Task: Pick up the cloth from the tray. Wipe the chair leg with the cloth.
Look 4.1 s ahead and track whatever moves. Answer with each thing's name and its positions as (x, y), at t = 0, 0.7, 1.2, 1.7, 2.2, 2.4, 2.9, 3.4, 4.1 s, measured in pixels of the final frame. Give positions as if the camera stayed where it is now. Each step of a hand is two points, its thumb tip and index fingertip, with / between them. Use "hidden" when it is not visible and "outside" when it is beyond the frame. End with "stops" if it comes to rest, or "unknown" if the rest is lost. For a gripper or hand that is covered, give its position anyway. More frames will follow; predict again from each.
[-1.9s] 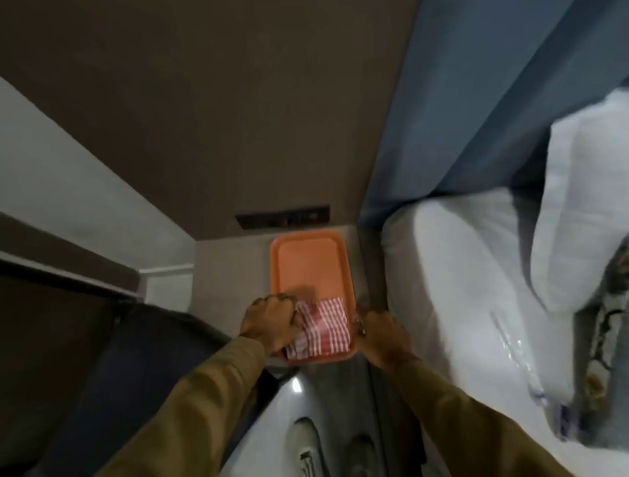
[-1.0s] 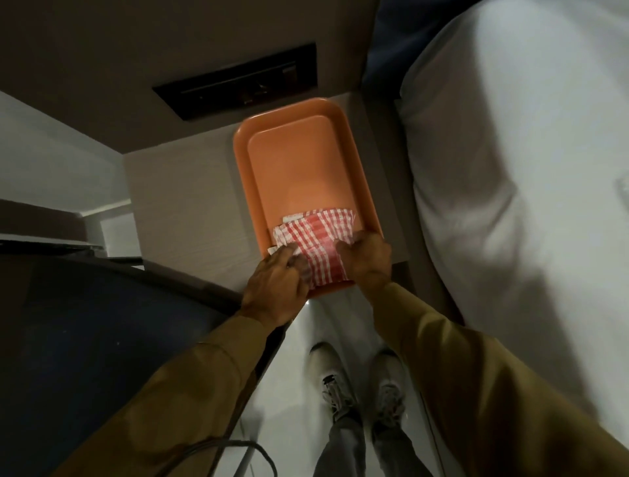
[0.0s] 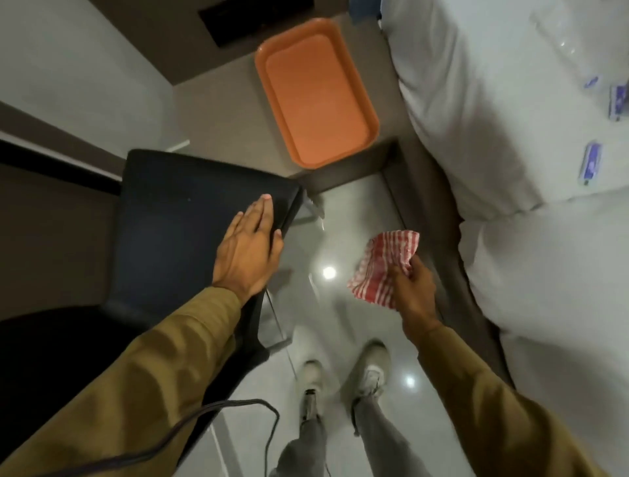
red and white checked cloth: (383, 267) (324, 389) (310, 364) (280, 338) stops
left hand: (276, 229)/(265, 192) (271, 298)/(264, 258) (274, 296)/(261, 260) (271, 298)/(258, 261) (272, 298)/(264, 260) stops
right hand: (396, 264)/(396, 252) (335, 399)/(341, 382) (299, 380)/(306, 364) (278, 349)/(285, 337) (278, 359)/(269, 349) (276, 355)/(265, 351) (283, 349)/(273, 345) (279, 354)/(279, 343) (276, 356)/(277, 343)

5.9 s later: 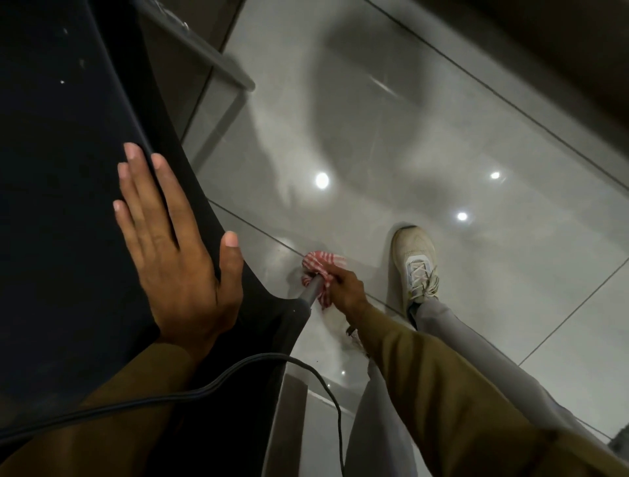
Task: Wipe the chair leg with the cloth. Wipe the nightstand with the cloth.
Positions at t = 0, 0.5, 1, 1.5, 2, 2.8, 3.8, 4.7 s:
red and white checked cloth: hidden (311, 285) (322, 270) (316, 349) (310, 274) (311, 157) (205, 14) (210, 24)
left hand: (220, 227)/(148, 165) (219, 227)/(147, 166) (221, 227)/(151, 165) (223, 223)/(153, 165) (227, 225)/(155, 164) outside outside outside

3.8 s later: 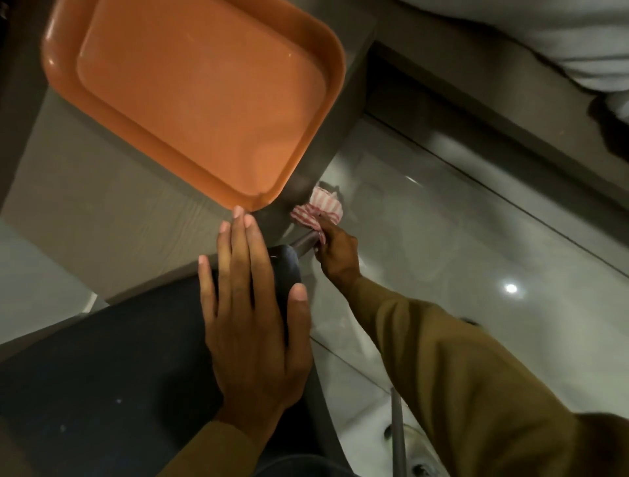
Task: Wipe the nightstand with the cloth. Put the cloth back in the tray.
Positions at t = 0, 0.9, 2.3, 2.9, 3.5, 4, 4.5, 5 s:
red and white checked cloth: (318, 209) (322, 218) (300, 231) (299, 232) (317, 221) (299, 247) (331, 245) (251, 133)
left hand: (291, 280)/(247, 224) (287, 282)/(248, 225) (292, 278)/(247, 225) (291, 279)/(249, 225) (293, 278)/(253, 221) (282, 281)/(248, 226) (285, 278)/(245, 222) (205, 233)/(219, 201)
right hand: (319, 235)/(307, 213) (326, 224)/(314, 222) (305, 264)/(299, 234) (309, 261)/(292, 231) (322, 233)/(319, 225) (312, 254)/(289, 227) (351, 248)/(320, 211) outside/(211, 89)

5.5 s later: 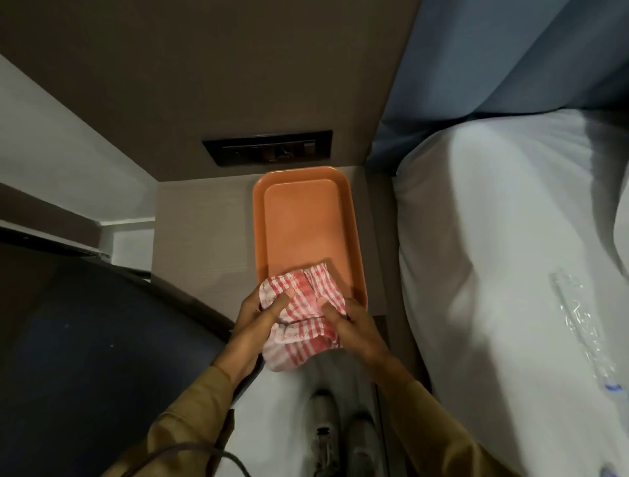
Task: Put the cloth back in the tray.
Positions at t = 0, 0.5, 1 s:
red and white checked cloth: (302, 315) (313, 285) (314, 287)
left hand: (292, 292)/(292, 281) (293, 295)/(271, 255) (298, 321)/(288, 287)
right hand: (321, 301)/(321, 296) (331, 288)/(358, 269) (344, 286)/(344, 286)

